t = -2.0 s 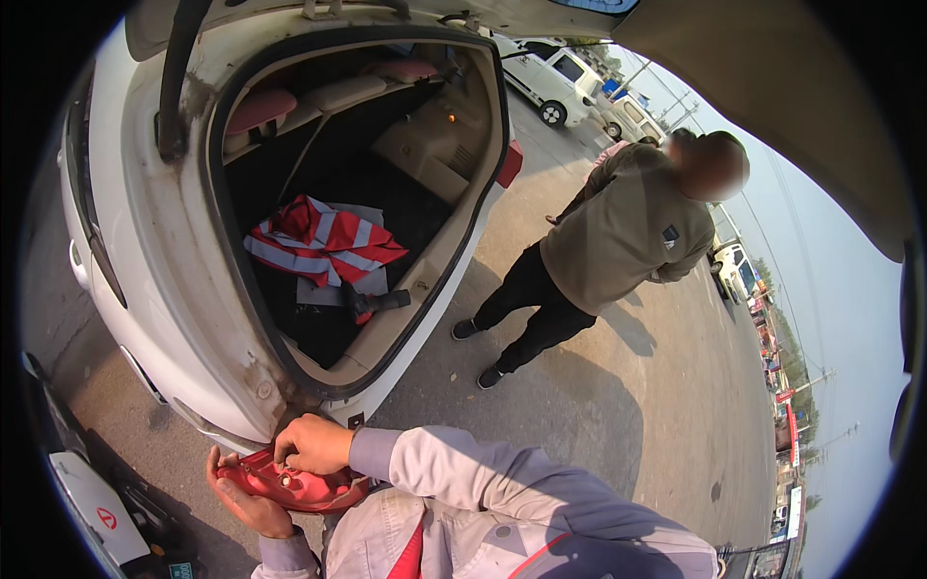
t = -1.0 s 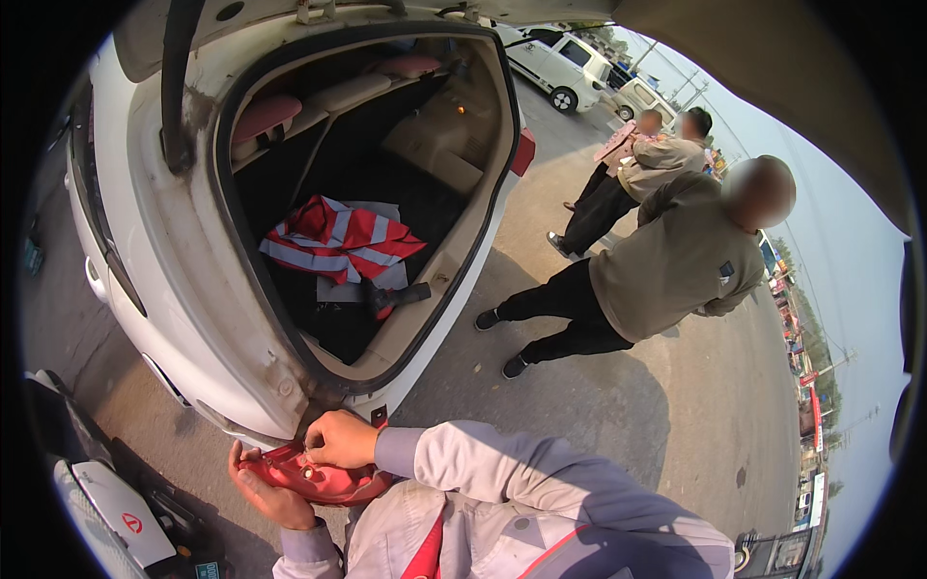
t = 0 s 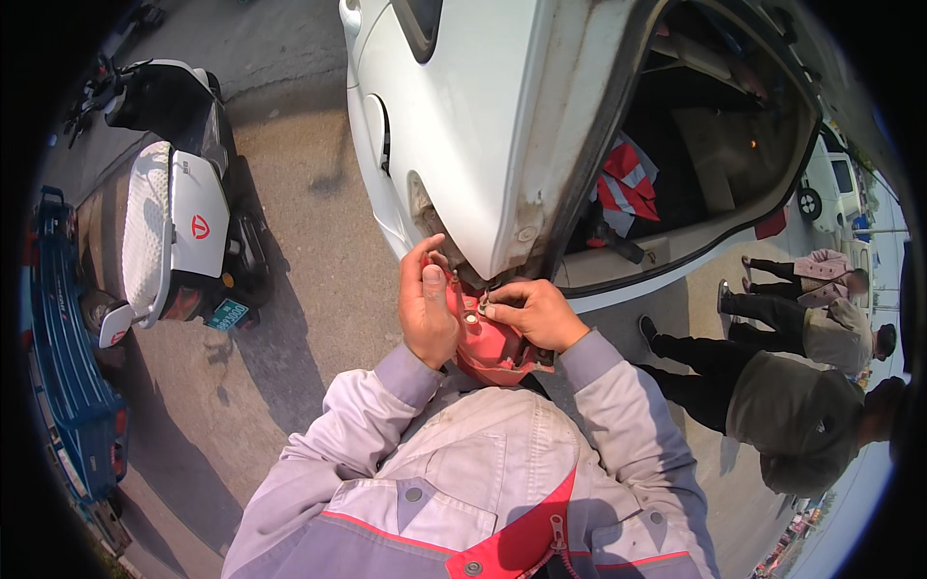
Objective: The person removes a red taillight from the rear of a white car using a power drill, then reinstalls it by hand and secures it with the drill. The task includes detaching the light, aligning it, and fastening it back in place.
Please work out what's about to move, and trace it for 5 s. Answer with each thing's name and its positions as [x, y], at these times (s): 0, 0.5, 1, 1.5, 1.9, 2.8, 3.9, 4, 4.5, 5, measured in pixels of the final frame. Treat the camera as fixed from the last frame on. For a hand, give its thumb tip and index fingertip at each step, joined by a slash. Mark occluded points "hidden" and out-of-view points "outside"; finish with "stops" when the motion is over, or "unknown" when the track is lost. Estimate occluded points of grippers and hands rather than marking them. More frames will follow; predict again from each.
red taillight: [488, 337] [488, 337] [490, 334] [493, 334] [494, 329] [486, 332] [492, 334] [496, 334] [493, 334] [479, 320]
left hand: [429, 269]/[438, 241] [427, 274]/[439, 243] [428, 283]/[440, 247] [430, 290]/[446, 255] [434, 290]/[445, 255] [447, 287]/[449, 251] [449, 287]/[454, 257] [445, 288]/[450, 254] [428, 283]/[437, 253] [395, 255]/[417, 232]
right hand: [487, 312]/[486, 304] [489, 315]/[485, 306] [491, 319]/[487, 309] [494, 321]/[487, 313] [494, 323]/[492, 313] [493, 317]/[506, 318] [501, 324]/[495, 311] [501, 323]/[497, 312] [488, 323]/[493, 311] [588, 327]/[583, 328]

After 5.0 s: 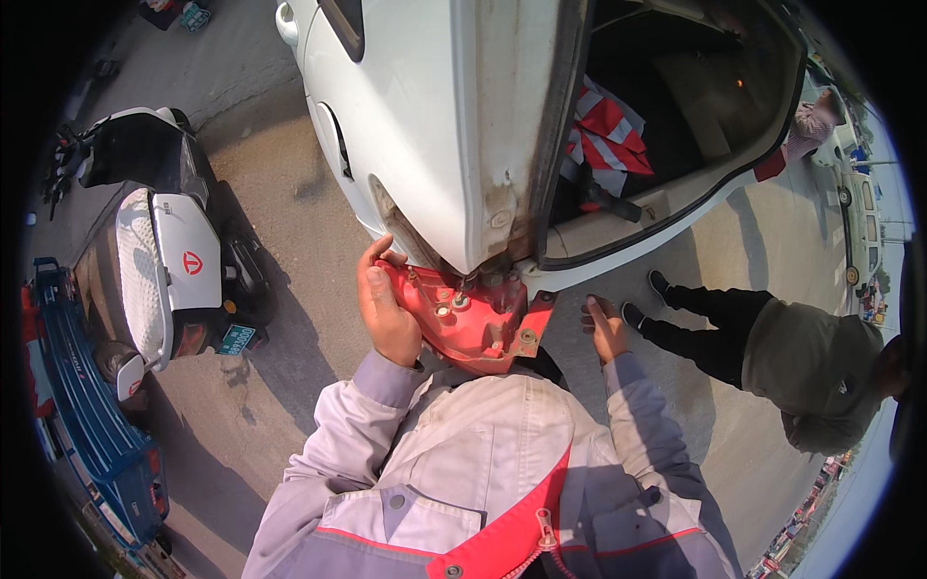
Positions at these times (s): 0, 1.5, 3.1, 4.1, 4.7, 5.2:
red taillight: [466, 318] [457, 288] [460, 283] [456, 286] [452, 274] [451, 271]
left hand: [367, 268]/[389, 237] [368, 199]/[389, 190] [411, 269]/[428, 270] [392, 266]/[425, 274] [380, 257]/[428, 260] [385, 260]/[429, 257]
right hand: [591, 299]/[587, 300] [502, 337]/[510, 292] [514, 315]/[522, 297] [528, 305]/[493, 319] [510, 300]/[480, 307] [511, 291]/[481, 312]

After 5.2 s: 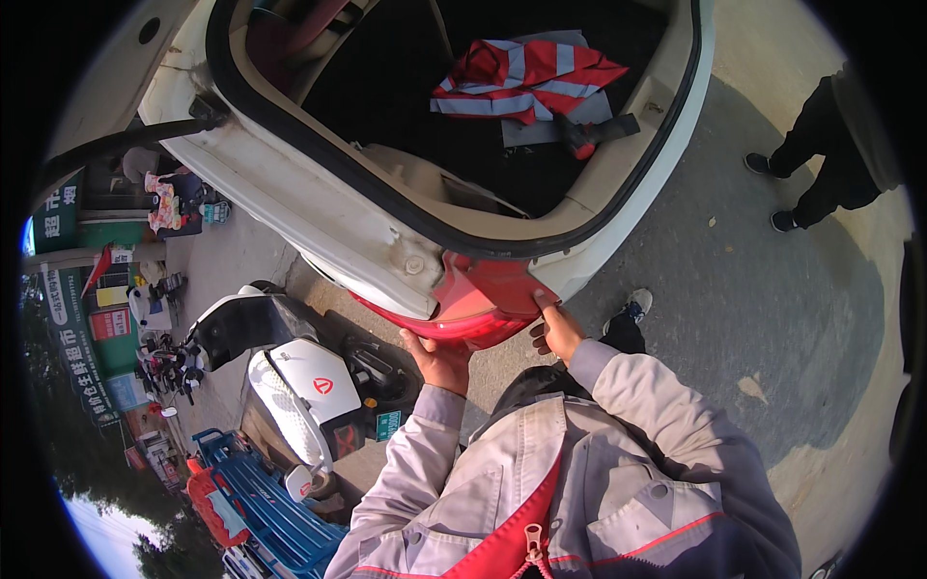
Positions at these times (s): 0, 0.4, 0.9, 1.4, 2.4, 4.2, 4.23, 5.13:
left hand: [400, 331]/[446, 304] [403, 328]/[446, 306] [409, 324]/[446, 305] [411, 313]/[445, 300] [390, 312]/[415, 293] [576, 355]/[583, 355] [576, 354]/[584, 353] [541, 228]/[557, 227]
right hand: [537, 290]/[531, 321] [546, 289]/[530, 313] [553, 288]/[536, 311] [550, 281]/[526, 305] [533, 284]/[516, 320] [531, 161]/[529, 154] [530, 161]/[528, 155] [559, 180]/[551, 168]

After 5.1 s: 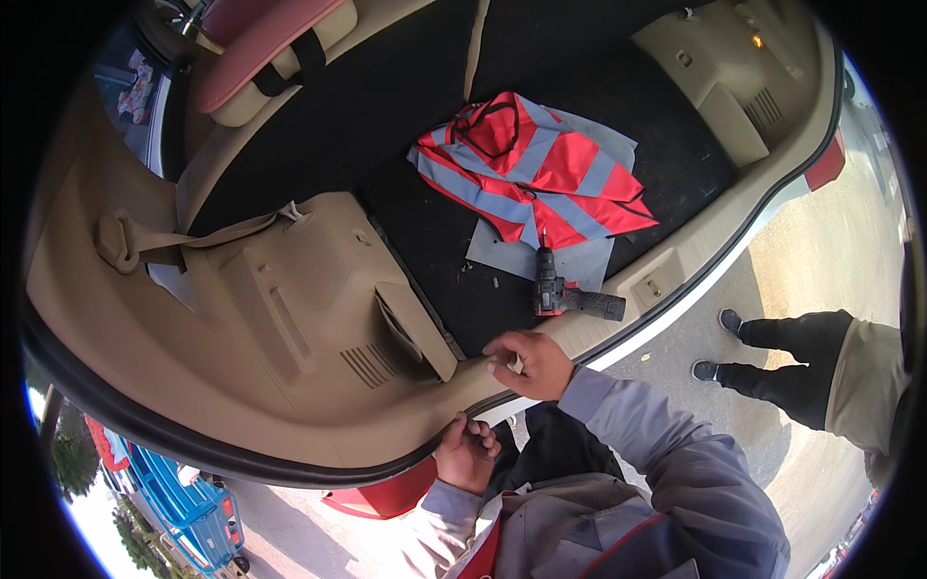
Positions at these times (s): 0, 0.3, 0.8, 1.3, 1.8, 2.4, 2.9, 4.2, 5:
black and red cordless drill: [559, 294] [550, 290] [601, 428] outside [506, 563] [486, 564] [493, 554] [475, 536] [441, 508]
small metal screw: hidden hidden hidden [468, 480] [453, 500] [443, 497] [429, 505] [404, 487] [383, 466]
left hand: [456, 414]/[473, 422] [477, 444]/[490, 442] [482, 448]/[497, 435] [455, 469]/[472, 457] [442, 487]/[458, 477] [437, 486]/[445, 473] [410, 498]/[425, 483] [368, 462]/[379, 463] [359, 467]/[372, 461]
right hand: [498, 375]/[499, 350] [569, 309]/[563, 275] [576, 467]/[593, 437] outside/[508, 573] [496, 578]/[503, 556] [493, 574]/[501, 554] [481, 567]/[484, 555] [464, 553]/[468, 542] [440, 520]/[447, 504]

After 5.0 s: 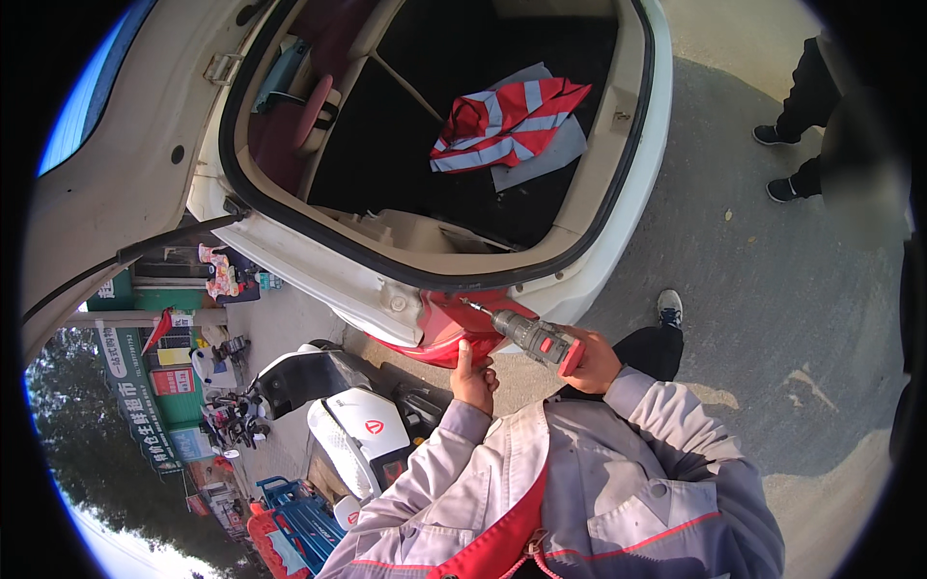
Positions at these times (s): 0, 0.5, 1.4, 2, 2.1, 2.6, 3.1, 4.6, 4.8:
black and red cordless drill: [539, 340] [526, 337] [545, 341] [526, 338] [525, 335] [522, 334] [518, 334] stops
left hand: [460, 341]/[481, 351] [454, 344]/[480, 348] [483, 346]/[402, 349] [475, 347]/[388, 344] [476, 349]/[388, 343] unknown
right hand: [553, 367]/[545, 336] [542, 361]/[532, 326] [558, 366]/[545, 329] [541, 366]/[531, 327] [541, 364]/[530, 326] [537, 361]/[524, 322] [530, 362]/[520, 322] [527, 352]/[517, 313] [527, 353]/[518, 314]

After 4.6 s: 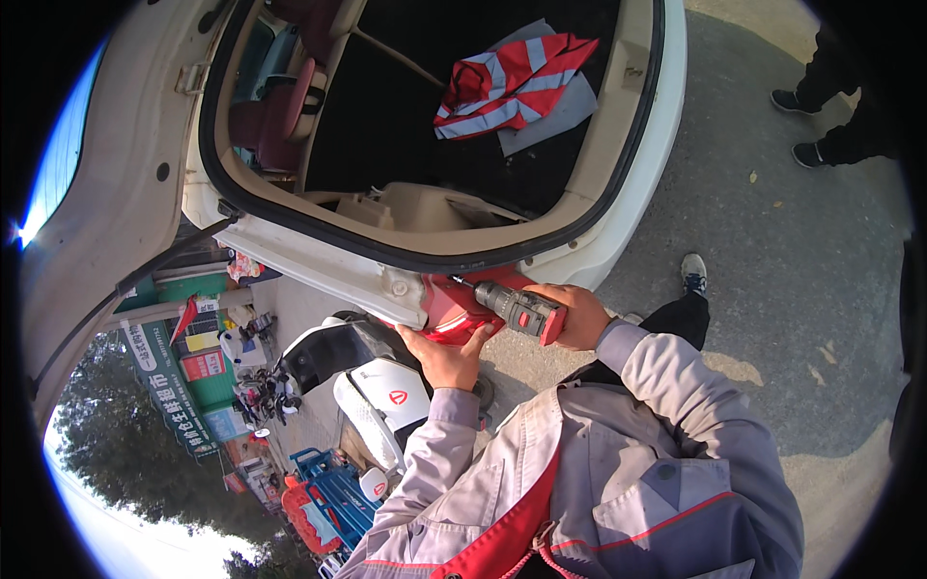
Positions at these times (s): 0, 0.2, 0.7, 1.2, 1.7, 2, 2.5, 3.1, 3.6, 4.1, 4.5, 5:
black and red cordless drill: [523, 311] [522, 311] [523, 311] [556, 331] [580, 364] [585, 365] [592, 355] [616, 338] [608, 326] [579, 306] [575, 304] [572, 302]
small metal screw: hidden hidden hidden hidden [484, 328] [483, 325] [498, 312] [529, 294] [523, 286] [513, 270] stops
left hand: [487, 328]/[400, 326] [484, 330]/[403, 326] [447, 344]/[428, 330] [452, 349]/[439, 328] [467, 326]/[453, 312] [472, 325]/[457, 313] [489, 314]/[476, 298] [514, 287]/[519, 279] [519, 295]/[536, 291] [504, 302]/[535, 309] stops
right hand: [536, 331]/[525, 290] [536, 332]/[526, 291] [539, 325]/[526, 289] [571, 350]/[552, 301] [594, 392]/[577, 337] [593, 394]/[579, 346] [600, 388]/[588, 348] [621, 369]/[613, 345] [616, 362]/[611, 341] [582, 336]/[575, 310] [575, 336]/[569, 310] [573, 332]/[567, 307]

